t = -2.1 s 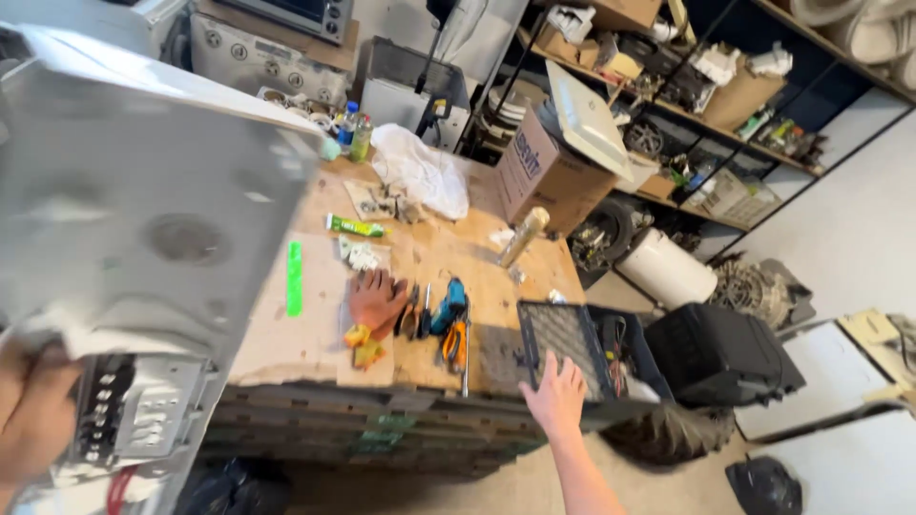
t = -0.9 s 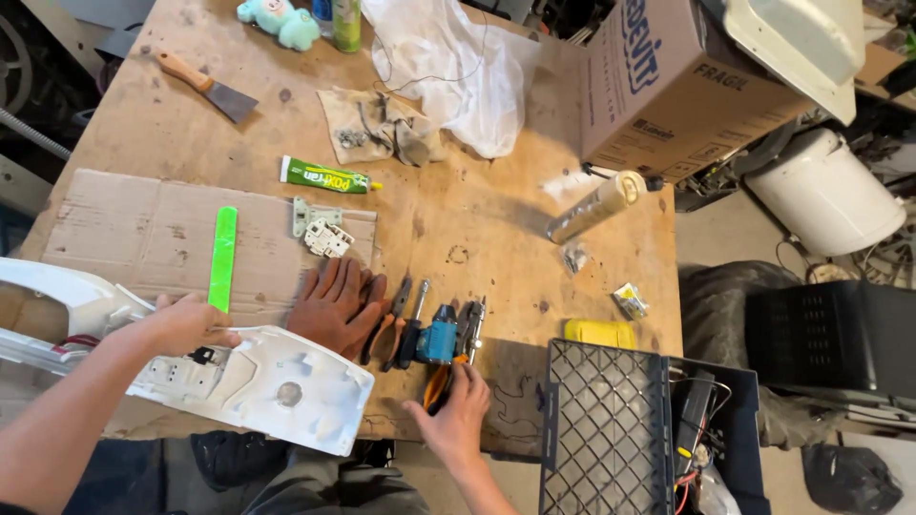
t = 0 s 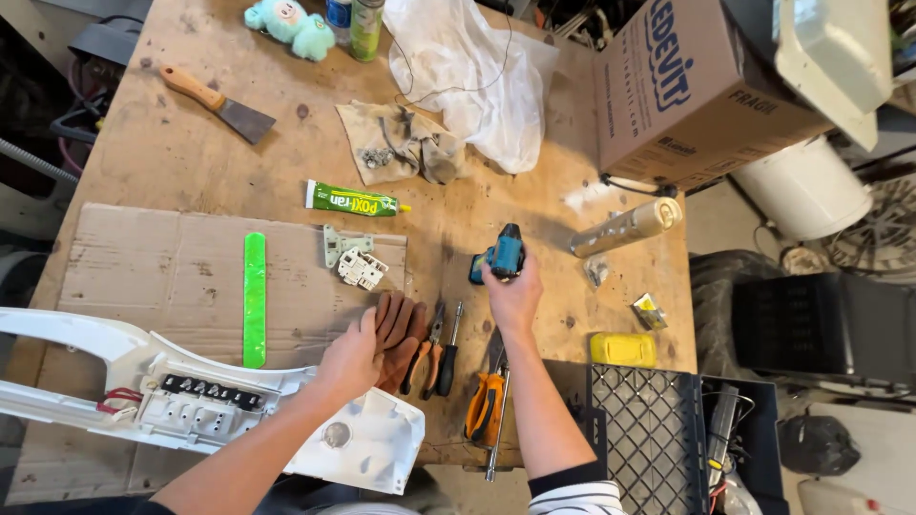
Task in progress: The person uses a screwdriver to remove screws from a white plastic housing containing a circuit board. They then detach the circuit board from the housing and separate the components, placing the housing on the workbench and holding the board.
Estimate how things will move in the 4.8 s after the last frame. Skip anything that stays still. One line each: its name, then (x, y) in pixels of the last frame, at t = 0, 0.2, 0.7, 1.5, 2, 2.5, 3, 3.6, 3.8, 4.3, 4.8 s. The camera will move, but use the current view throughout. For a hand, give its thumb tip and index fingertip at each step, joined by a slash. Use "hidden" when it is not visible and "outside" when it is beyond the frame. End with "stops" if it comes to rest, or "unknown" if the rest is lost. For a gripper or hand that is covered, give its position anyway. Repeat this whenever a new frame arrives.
white plastic panel housing: (186, 401) (186, 401) (186, 401) (186, 401) (220, 405) (254, 391) (262, 380) stops
display circuit board module: (200, 406) (200, 406) (200, 406) (236, 399) (257, 395) (295, 391) (266, 371) stops
orange-handled screwdriver: (494, 401) (494, 401) (494, 401) (531, 420) (540, 407) (389, 361) (302, 347) (303, 346) (300, 349) (304, 355) (306, 348)
blue cordless drill: (502, 256) (508, 264) (519, 248) stops
pair of red-brown work gloves: (395, 336) (395, 312) (466, 227) (439, 205) stops
left hand: (390, 350)/(374, 314) (390, 324)/(375, 279) (481, 304)/(475, 268) (322, 388)/(323, 334) (278, 459)/(296, 353) (281, 430)/(295, 344) (296, 443)/(296, 347) (293, 417)/(295, 352) (293, 409)/(298, 352) (297, 428)/(300, 353) (306, 438)/(308, 352)
right hand: (483, 264)/(518, 244) (489, 276)/(531, 252) (518, 454)/(538, 435) (548, 461)/(554, 443) (618, 395)/(595, 404) (448, 336)/(444, 333) (331, 319)/(349, 318) (331, 313)/(345, 315) (328, 320)/(342, 322) (335, 337)/(352, 334) (337, 327)/(355, 326)

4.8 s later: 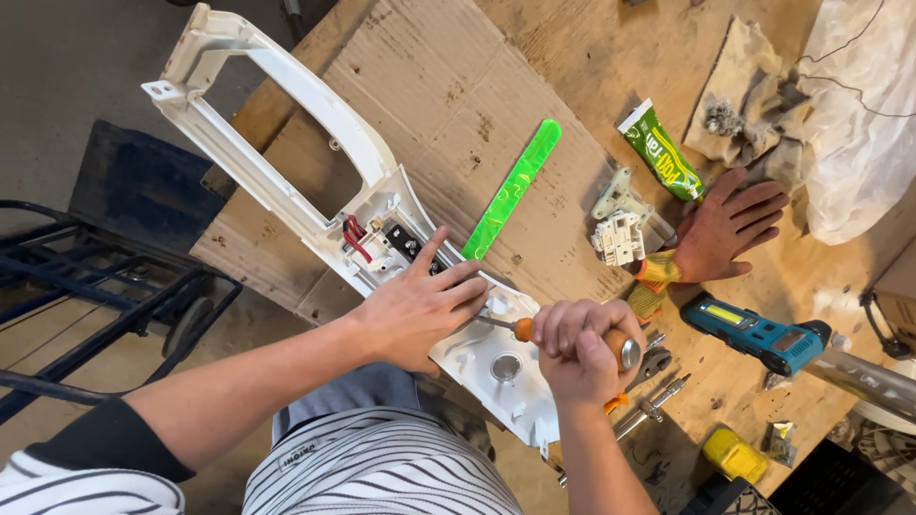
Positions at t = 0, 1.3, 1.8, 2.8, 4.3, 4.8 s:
display circuit board module: (408, 257) (400, 256) (398, 255) (403, 260) (410, 290) (413, 286)
orange-handled screwdriver: (541, 333) (528, 322) (527, 317) (521, 321) (457, 235) (441, 230)
left hand: (429, 371)/(481, 291) (421, 357)/(477, 302) (434, 330)/(467, 301) (421, 354)/(470, 304) (309, 296)/(401, 214) (338, 279)/(394, 215)
right hand: (590, 338)/(591, 337) (603, 364)/(568, 328) (598, 326)/(570, 316) (579, 320)/(562, 316) (529, 221)/(511, 223) (504, 233)/(497, 223)

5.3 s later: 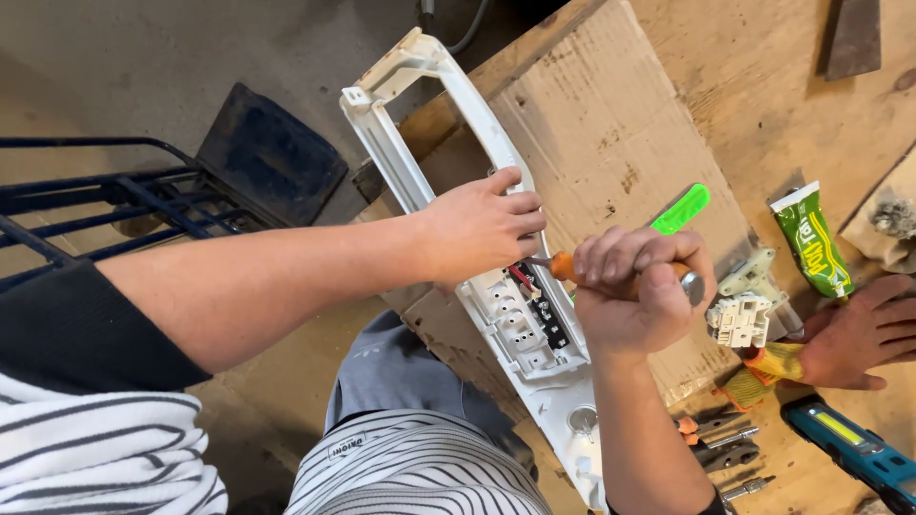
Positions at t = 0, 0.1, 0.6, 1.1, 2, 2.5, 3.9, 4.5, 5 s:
display circuit board module: (527, 318) (527, 317) (525, 317) (522, 318) (522, 319) (520, 318) (517, 319) (518, 313) (533, 337)
orange-handled screwdriver: (580, 269) (578, 270) (569, 270) (566, 268) (576, 266) (575, 265) (593, 301) (666, 434) (640, 427)
left hand: (450, 281)/(518, 244) (458, 273)/(519, 243) (446, 274)/(514, 252) (444, 275)/(511, 256) (430, 285)/(516, 252) (429, 283)/(512, 252) (434, 278)/(508, 255) (445, 369)/(462, 345) (478, 353)/(573, 296)
right hand: (660, 269)/(647, 272) (656, 267)/(643, 270) (627, 268)/(621, 269) (622, 269)/(613, 270) (653, 254)/(641, 259) (650, 255)/(640, 259) (682, 330)/(666, 323) (774, 510)/(751, 489) (673, 490)/(713, 470)

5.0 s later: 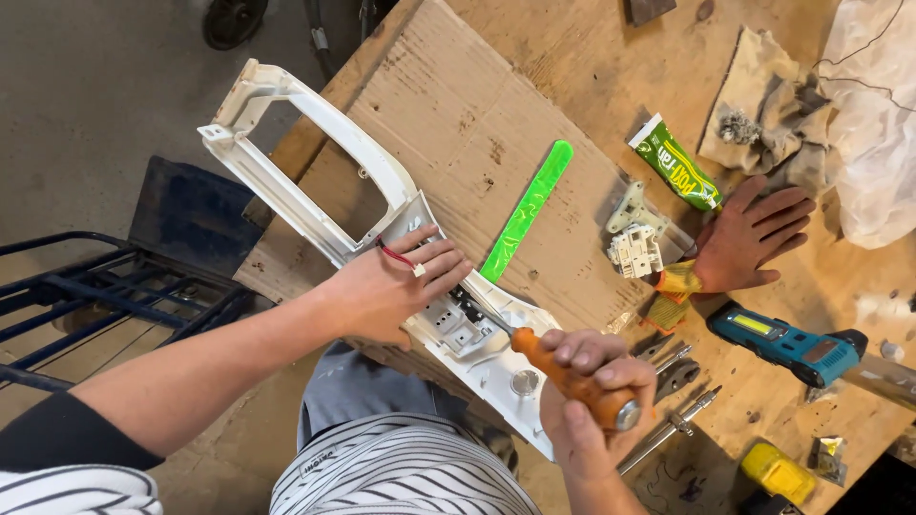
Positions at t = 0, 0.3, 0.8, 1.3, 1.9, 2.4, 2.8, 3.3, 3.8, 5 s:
white plastic panel housing: (408, 269) (406, 268) (425, 264) (428, 260) (417, 250) (414, 247) (424, 257) (440, 260) (446, 284) (406, 322)
display circuit board module: (451, 312) (449, 309) (467, 301) (477, 301) (471, 300) (469, 302) (468, 304) (463, 303) (458, 305) (435, 303)
orange-handled screwdriver: (547, 360) (545, 368) (543, 367) (528, 349) (523, 337) (589, 364) (573, 247) (564, 271) stops
left hand: (404, 343)/(471, 262) (408, 344)/(464, 267) (439, 339)/(477, 258) (444, 332)/(479, 256) (443, 317)/(472, 262) (444, 316)/(474, 263) (431, 326)/(474, 269) (434, 329)/(469, 267) (425, 335)/(469, 272) (372, 297)/(374, 265)
right hand: (574, 405)/(605, 375) (559, 405)/(591, 389) (557, 400)/(590, 392) (536, 380)/(570, 375) (538, 371)/(569, 362) (636, 417)/(681, 400) (556, 262)/(578, 227) (511, 333)/(521, 298) (493, 340)/(505, 315) (480, 355)/(492, 333)

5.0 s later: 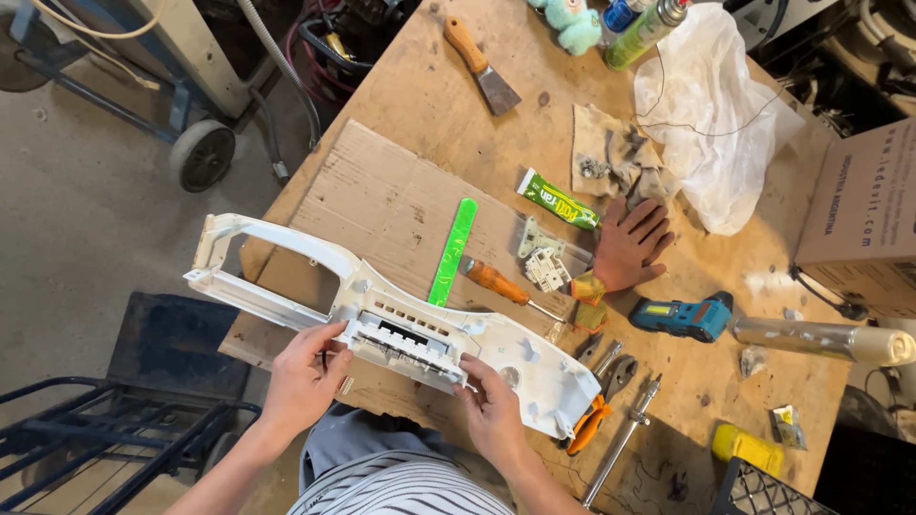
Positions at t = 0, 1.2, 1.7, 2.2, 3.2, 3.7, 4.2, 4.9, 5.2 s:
display circuit board module: (405, 349) (465, 413) (463, 451) (463, 444) (472, 447) stops
left hand: (346, 353)/(343, 326) (368, 423)/(384, 363) (350, 466)/(368, 394) (354, 464)/(373, 394) (366, 466)/(386, 398) (365, 468)/(385, 403) (369, 470)/(386, 404) (377, 472)/(397, 411) (378, 474)/(396, 411)
right hand: (458, 387)/(463, 364) (540, 469)/(551, 397) (545, 511)/(562, 428) (543, 508)/(557, 420) (537, 505)/(564, 420) (537, 502)/(561, 418) (537, 501)/(560, 417) (517, 492)/(559, 412) (517, 491)/(559, 411)

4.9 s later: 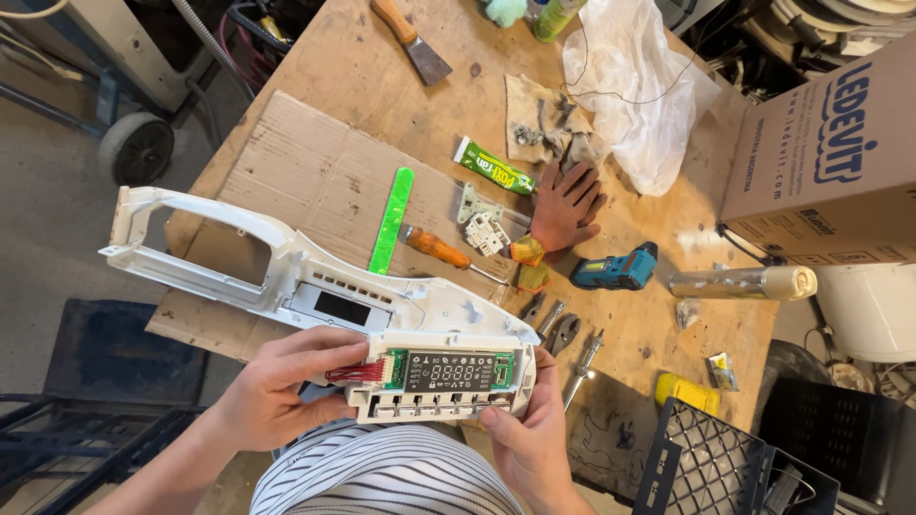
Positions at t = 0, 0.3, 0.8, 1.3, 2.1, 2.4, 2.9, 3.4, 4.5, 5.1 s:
display circuit board module: (445, 378) (445, 378) (443, 375) (442, 374) (443, 374) (441, 374) (441, 368) (436, 358) (430, 383) (430, 390)
left hand: (351, 410)/(364, 349) (352, 411)/(363, 348) (348, 403)/(361, 343) (350, 398)/(365, 340) (350, 398)/(365, 340) (347, 395)/(363, 339) (347, 382)/(364, 333) (373, 380)/(375, 311) (374, 402)/(376, 345) (374, 399)/(366, 380)
right hand: (485, 412)/(520, 345) (485, 412)/(520, 344) (513, 400)/(520, 346) (484, 414)/(519, 349) (479, 410)/(516, 350) (490, 409)/(517, 349) (511, 383)/(497, 350) (501, 368)/(491, 343) (478, 370)/(470, 355) (478, 376)/(471, 367)

